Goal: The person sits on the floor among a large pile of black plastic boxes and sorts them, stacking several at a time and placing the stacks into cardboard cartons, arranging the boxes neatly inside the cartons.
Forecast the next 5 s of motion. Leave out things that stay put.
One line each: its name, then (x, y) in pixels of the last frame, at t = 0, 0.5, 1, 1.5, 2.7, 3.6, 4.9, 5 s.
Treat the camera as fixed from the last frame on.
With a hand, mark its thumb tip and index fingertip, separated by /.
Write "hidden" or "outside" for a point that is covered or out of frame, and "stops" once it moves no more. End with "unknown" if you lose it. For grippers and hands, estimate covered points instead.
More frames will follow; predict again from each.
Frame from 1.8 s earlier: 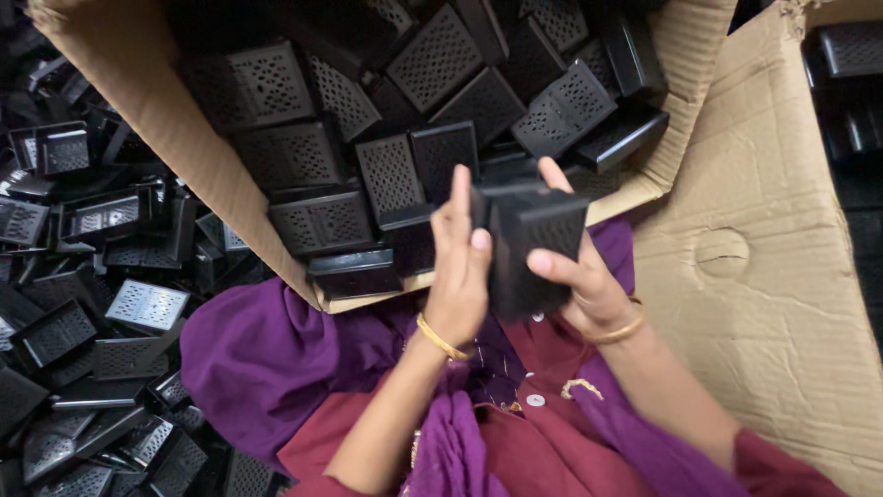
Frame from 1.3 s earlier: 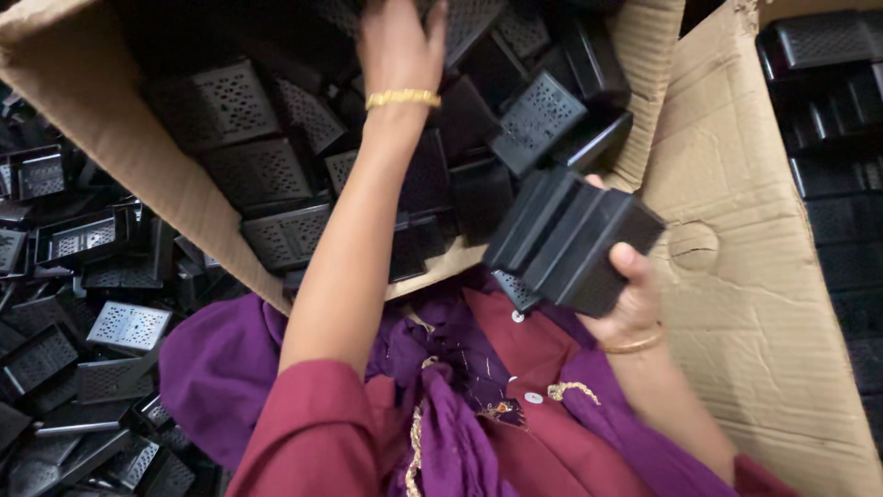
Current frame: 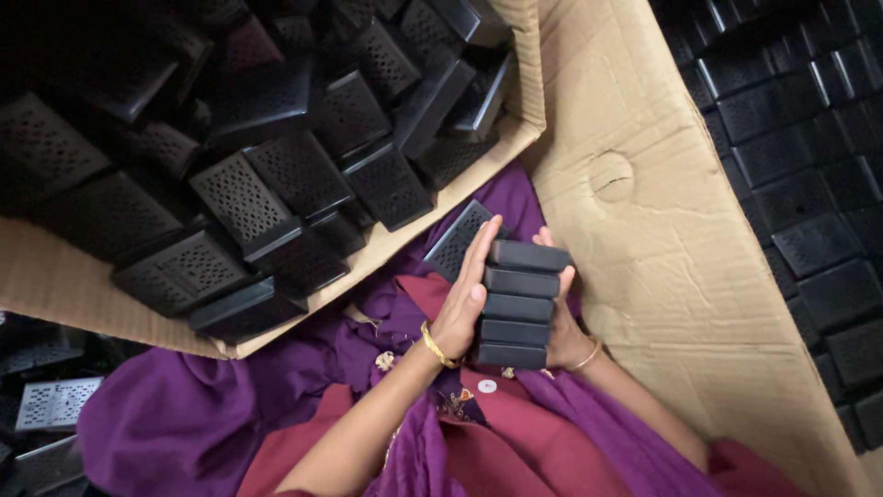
stack of black plastic boxes: (519, 304) (561, 265) (808, 95) (765, 50) hidden hidden hidden hidden
single perforated black box: (458, 242) (458, 242) (463, 243) (460, 246) (340, 191) (338, 183) hidden hidden
stack of black plastic boxes: hidden hidden hidden hidden hidden (467, 150) (555, 200) (555, 211)
left hand: (480, 290)/(494, 221) (490, 249)/(522, 190) (445, 259)/(456, 239) (453, 269)/(463, 252) (340, 183)/(297, 168) (330, 183)/(264, 138) (467, 218)/(427, 159) (473, 209)/(426, 147)
right hand: (498, 344)/(556, 270) (538, 356)/(647, 220) (837, 69)/(805, 65) outside (392, 207)/(417, 152) (452, 175)/(494, 125) (577, 204)/(556, 169) (580, 222)/(558, 179)

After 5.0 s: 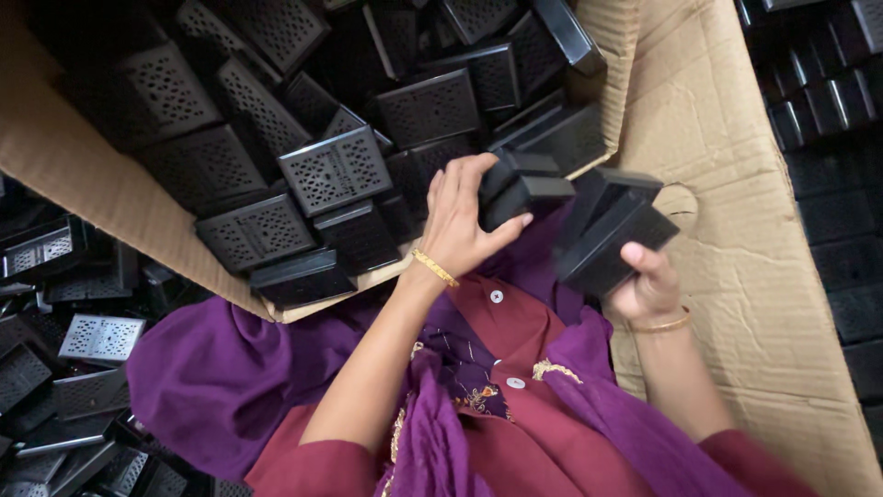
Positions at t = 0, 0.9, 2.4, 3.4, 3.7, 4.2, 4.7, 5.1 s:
stack of black plastic boxes: (614, 232) (596, 276) outside outside stops
stack of black plastic boxes: hidden hidden hidden hidden hidden hidden (489, 107) (530, 241)
left hand: (527, 218)/(495, 151) (549, 281)/(541, 194) (565, 282)/(584, 259) (560, 165)/(554, 112) (538, 182)/(524, 128) (362, 214)/(332, 135) (371, 221)/(355, 149) (473, 240)/(427, 134)
right hand: (629, 248)/(611, 203) (558, 350)/(634, 226) outside (857, 205)/outside (616, 158)/(620, 97) (428, 120)/(447, 36) (497, 137)/(503, 64) (569, 292)/(556, 198)

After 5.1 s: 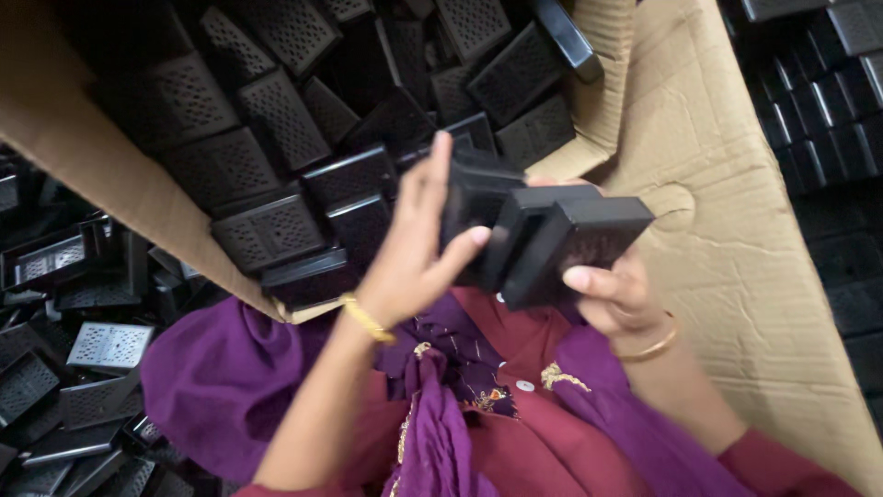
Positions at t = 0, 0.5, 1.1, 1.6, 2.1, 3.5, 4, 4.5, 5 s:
stack of black plastic boxes: (538, 235) (554, 265) (540, 262) (732, 156) (756, 71) hidden hidden hidden hidden
stack of black plastic boxes: hidden hidden hidden hidden hidden hidden (388, 176) (378, 150) (258, 215)
left hand: (482, 236)/(437, 134) (520, 262)/(520, 191) (496, 246)/(518, 193) (571, 197)/(585, 143) (567, 266)/(582, 248) (374, 241)/(342, 202) (424, 225)/(381, 165) (390, 195)/(363, 145) (199, 236)/(173, 182)
right hand: (577, 281)/(561, 194) (531, 326)/(603, 223) (522, 326)/(589, 228) (669, 245)/(841, 110) (789, 30)/(748, 47) (451, 191)/(483, 143) (463, 184)/(499, 125) (493, 197)/(498, 152) (408, 272)/(384, 213)

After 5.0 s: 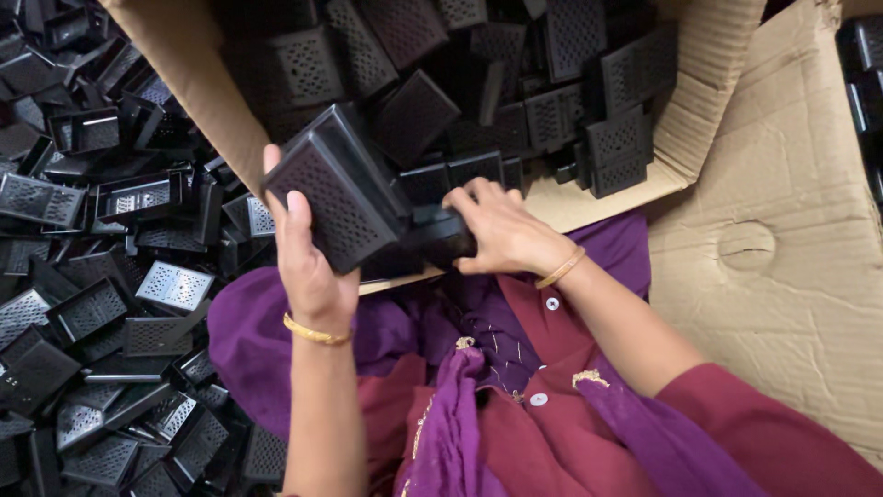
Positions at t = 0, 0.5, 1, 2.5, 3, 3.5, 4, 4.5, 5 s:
stack of black plastic boxes: (345, 186) (556, 222) (626, 293) outside outside outside outside hidden hidden
left hand: (295, 197)/(275, 145) (500, 201)/(468, 149) (578, 267)/(590, 213) (679, 284)/(689, 246) (635, 291)/(652, 274) (634, 294)/(651, 277) (621, 263)/(639, 236) (407, 271)/(425, 206) (410, 250)/(422, 224)
right hand: (462, 266)/(449, 205) (577, 269)/(564, 179) (575, 355)/(678, 261) outside outside/(881, 142) outside outside (598, 162)/(682, 121) (552, 197)/(583, 123)

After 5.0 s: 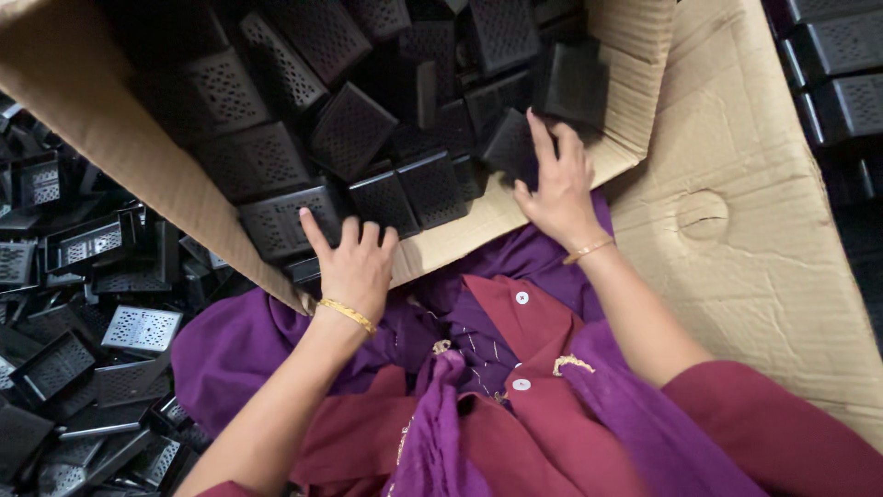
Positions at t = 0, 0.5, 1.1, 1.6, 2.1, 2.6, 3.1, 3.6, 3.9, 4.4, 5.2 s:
stack of black plastic boxes: hidden hidden (526, 173) (534, 199) (615, 265) (585, 284) (580, 289) (584, 288) (576, 291) (859, 231) (771, 153)
cardboard carton flap: (738, 228) (738, 228) (738, 228) (738, 228) (738, 228) (738, 228) (738, 228) (738, 228) (738, 228) (738, 228) (792, 207)
left hand: (377, 259)/(386, 231) (379, 269)/(387, 251) (385, 209)/(362, 147) (405, 212)/(368, 158) (575, 268)/(547, 185) (560, 357)/(549, 231) (553, 349)/(543, 234) (552, 348)/(555, 236) (550, 353)/(556, 237) (619, 273)/(628, 202) (723, 212)/(774, 195)
right hand: (514, 186)/(532, 108) (423, 217)/(454, 157) (551, 206)/(528, 149) (545, 236)/(536, 158) (602, 335)/(652, 209) (566, 350)/(619, 256) (564, 354)/(599, 264) (583, 355)/(629, 234) (578, 361)/(535, 250) (818, 324)/outside (787, 177)/(719, 171)

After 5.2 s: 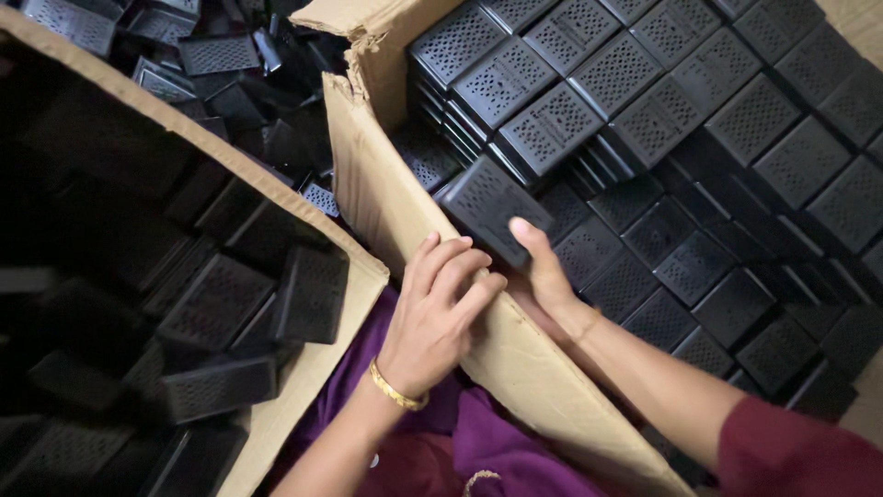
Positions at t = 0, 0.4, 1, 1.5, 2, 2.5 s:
stack of black plastic boxes: (494, 211) (430, 127) (424, 117) (424, 109) stops
cardboard carton flap: (490, 331) (467, 305) (457, 285) (463, 289) (480, 321) (479, 352)
left hand: (474, 305)/(499, 278) (475, 307)/(504, 275) (470, 311)/(507, 272) (476, 307)/(509, 272) (454, 342)/(486, 302) (378, 469)/(411, 423)
right hand: (521, 223)/(475, 229) (447, 137)/(448, 148) (438, 136)/(426, 157) (424, 119)/(404, 137) (505, 217)/(481, 219) (550, 195)/(535, 187)

